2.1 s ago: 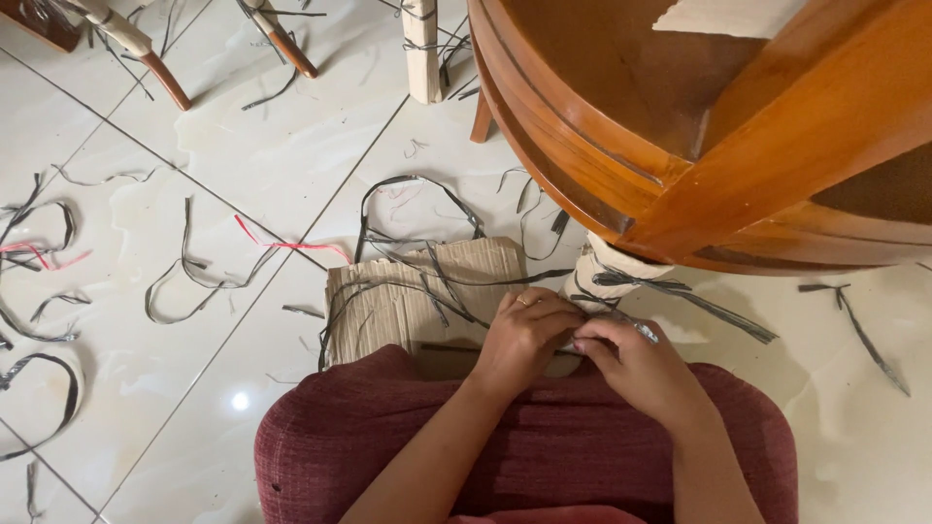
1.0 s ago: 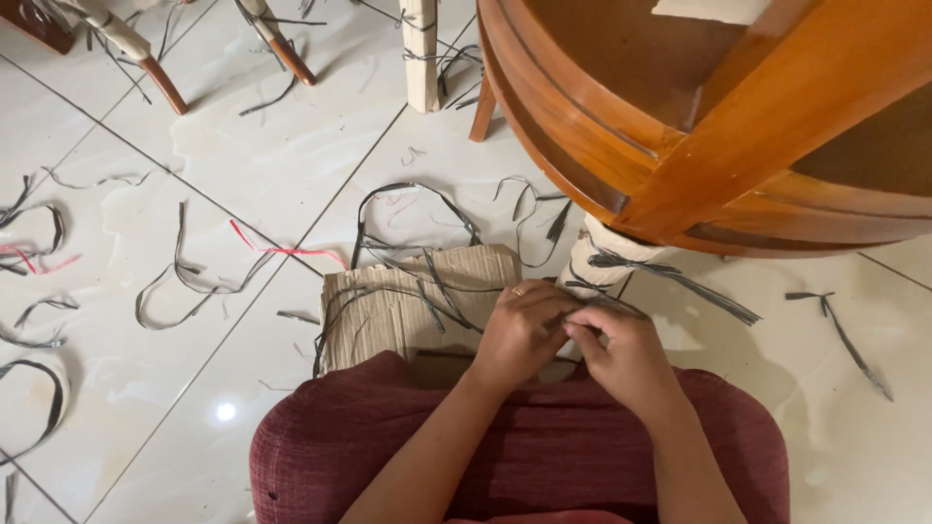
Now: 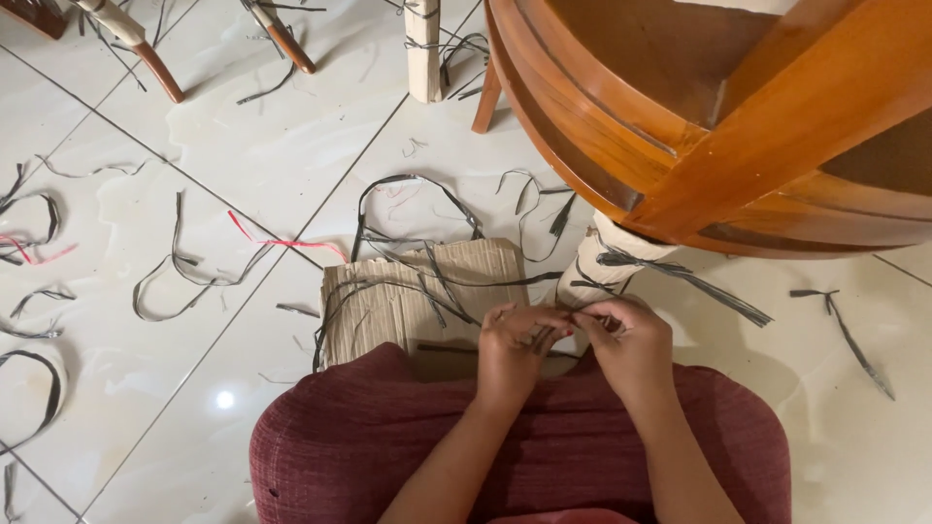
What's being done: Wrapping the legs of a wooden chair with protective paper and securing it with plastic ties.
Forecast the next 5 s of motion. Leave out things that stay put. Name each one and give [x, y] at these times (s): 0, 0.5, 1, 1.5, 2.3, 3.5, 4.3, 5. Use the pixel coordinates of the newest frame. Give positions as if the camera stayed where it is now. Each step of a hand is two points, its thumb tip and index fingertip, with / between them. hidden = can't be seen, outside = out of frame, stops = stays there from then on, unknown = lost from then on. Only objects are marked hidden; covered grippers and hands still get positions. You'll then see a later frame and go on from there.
black plastic tie: [571, 317] [574, 315] [572, 314] [569, 312] [576, 314] [562, 318] [577, 308] [584, 301]
left hand: [567, 322]/[564, 323] [576, 332]/[574, 334] [571, 324]/[566, 313] [552, 305]/[562, 299] [554, 305]/[564, 300] [522, 289]/[538, 284] [586, 325]/[557, 308] [551, 293]/[562, 305]
right hand: [576, 313]/[583, 308] [577, 316]/[576, 311] [575, 312]/[574, 320] [588, 315]/[574, 320] [594, 303]/[578, 321] [581, 330]/[566, 353] [615, 315]/[607, 327] [603, 311]/[613, 327]

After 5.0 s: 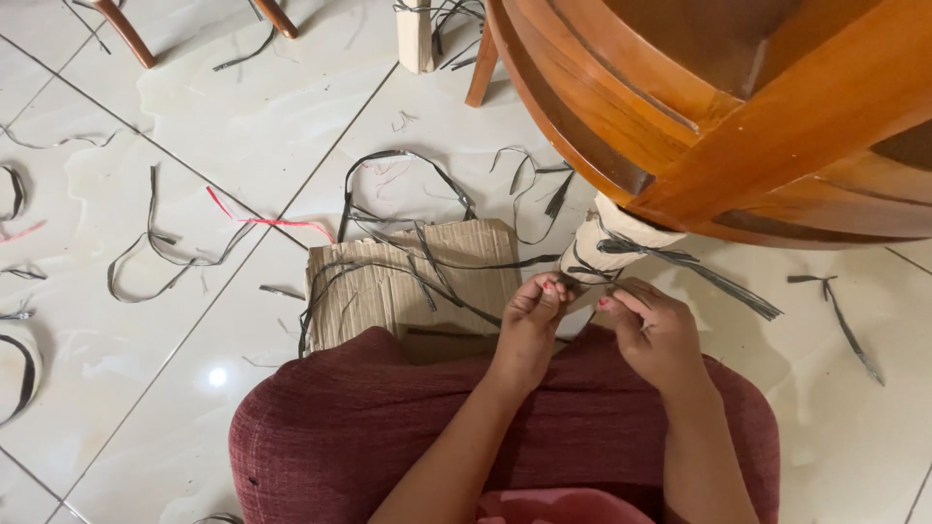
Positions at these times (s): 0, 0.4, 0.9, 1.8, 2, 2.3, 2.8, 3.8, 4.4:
black plastic tie: [585, 288] [591, 290] [601, 306] [597, 303] [598, 305] [595, 298] [590, 287] stops
left hand: [551, 279]/[562, 292] [572, 299]/[580, 310] [598, 304]/[606, 308] [587, 299]/[603, 300] [589, 303]/[599, 302] [586, 294]/[594, 288] [581, 285]/[574, 276] [586, 299]/[582, 281] [594, 301]/[568, 277]
right hand: [606, 299]/[615, 316] [607, 309]/[607, 333] [602, 319]/[610, 354] [596, 311]/[595, 300] [603, 310]/[602, 304] [608, 302]/[595, 305] [604, 299]/[586, 301] [609, 299]/[598, 295] [597, 311]/[592, 302]

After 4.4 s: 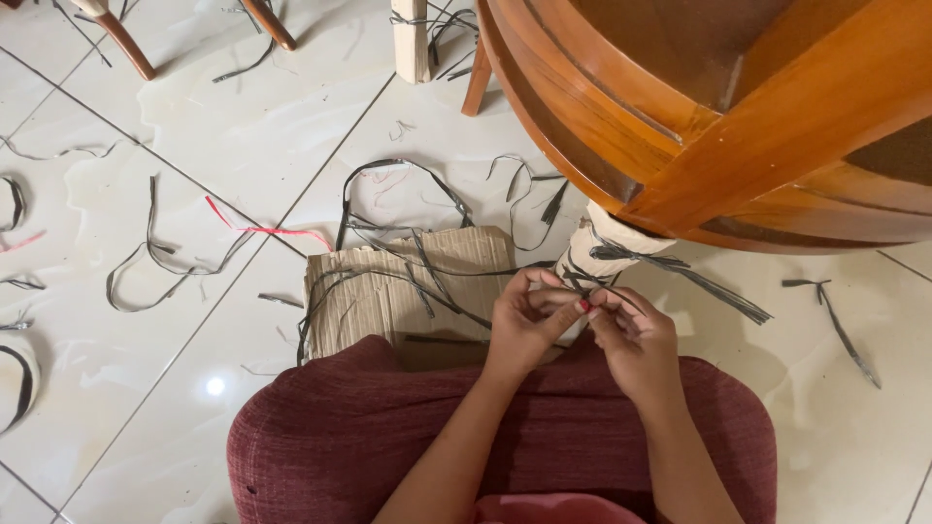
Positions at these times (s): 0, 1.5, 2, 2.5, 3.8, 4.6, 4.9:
black plastic tie: [585, 293] [562, 280] stops
black plastic tie: [451, 306] [451, 306] [451, 306] [467, 313] [562, 343] [570, 288] [553, 292]
left hand: [589, 305]/[563, 282] [547, 367]/[535, 380] [526, 435]/[516, 409] [532, 429]/[528, 411] [554, 335]/[561, 343] [513, 284]/[497, 235] [514, 292]/[523, 270]
right hand: [593, 315]/[588, 306] [572, 375]/[570, 354] [474, 357]/[453, 333] [483, 336]/[476, 317] [573, 341]/[573, 344] [621, 263]/[613, 257] [613, 274]/[605, 276]

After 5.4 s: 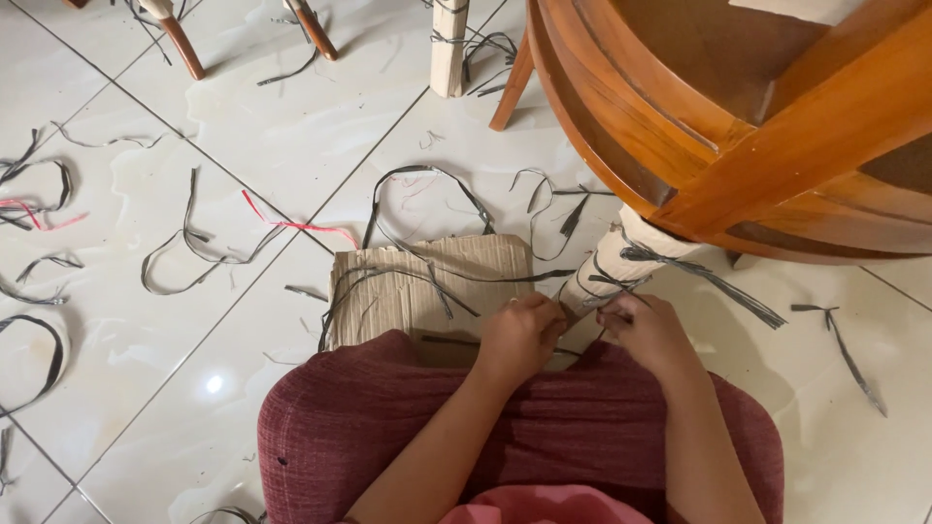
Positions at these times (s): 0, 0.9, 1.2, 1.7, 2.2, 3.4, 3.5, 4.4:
black plastic tie: [580, 309] [585, 321] [594, 324] [574, 312] [584, 320] [589, 329] [593, 327] [601, 310]
left hand: [561, 322]/[561, 320] [575, 325]/[585, 324] [581, 322]/[592, 323] [569, 303]/[574, 300] [587, 329]/[585, 323] [575, 342]/[585, 339] [571, 327]/[578, 328] [580, 315]/[571, 326]
right hand: [603, 321]/[601, 318] [595, 340]/[581, 311] [605, 335]/[600, 321] [599, 333]/[595, 364] [586, 334]/[580, 344] [612, 308]/[587, 326] [616, 306]/[593, 330] [638, 304]/[627, 320]

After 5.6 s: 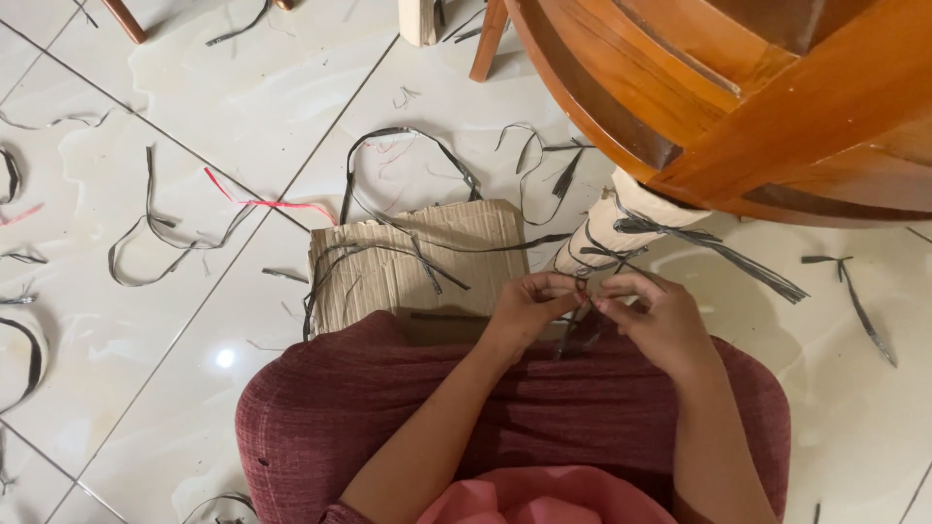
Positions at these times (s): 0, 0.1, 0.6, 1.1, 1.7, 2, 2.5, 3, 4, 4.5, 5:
black plastic tie: [582, 298] [580, 300] [576, 295] [575, 293] [574, 297] [572, 296] [576, 291] [569, 285] [563, 272] stops
black plastic tie: [459, 317] [459, 317] [459, 317] [459, 317] [459, 317] [459, 317] [459, 317] [459, 317] [433, 311] [484, 269] [605, 278]
left hand: [587, 294]/[582, 285] [588, 295]/[584, 285] [582, 297]/[579, 289] [574, 289]/[574, 283] [579, 294]/[571, 290] [579, 298]/[575, 296] [561, 295]/[563, 297] [524, 338]/[520, 342] [560, 420]/[558, 418] [550, 425]/[545, 428] [512, 327]/[511, 348]
right hand: [599, 309]/[600, 291] [583, 322]/[587, 303] [578, 292]/[577, 281] [587, 290]/[582, 281] [580, 306]/[568, 294] [575, 312]/[572, 288] [591, 297]/[596, 292] [582, 324]/[598, 323] [455, 322]/[462, 309] [512, 285]/[512, 288] [660, 280]/[646, 265]

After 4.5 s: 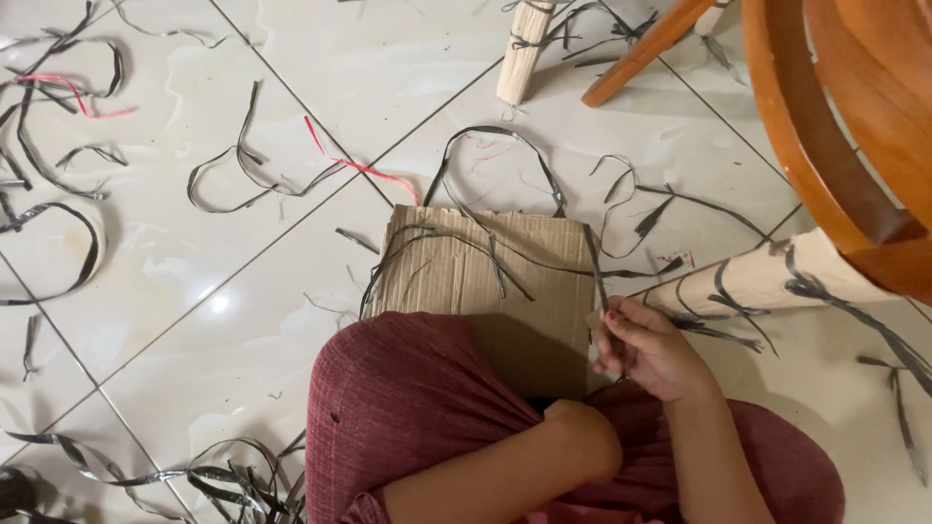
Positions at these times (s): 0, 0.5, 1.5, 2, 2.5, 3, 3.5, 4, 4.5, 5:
black plastic tie: [601, 298] [702, 336] [624, 349] [632, 365] [642, 364] [639, 349] [626, 334] [625, 330] [621, 351] [631, 327]
left hand: [609, 464]/[596, 464] [583, 357]/[575, 376] [568, 341]/[569, 342] [640, 363]/[637, 363] [632, 353]/[644, 359] [621, 347]/[628, 347] [613, 335]/[611, 320] [604, 324]/[607, 308] [619, 354]/[613, 352] [596, 323]/[600, 340]
right hand: [607, 318]/[603, 321] [742, 350]/[728, 331] [663, 341]/[661, 342] [635, 383]/[631, 395] [631, 370]/[623, 378] [644, 350]/[641, 339] [623, 354]/[615, 351] [631, 350]/[614, 344] [617, 363]/[611, 352] [656, 332]/[659, 330]

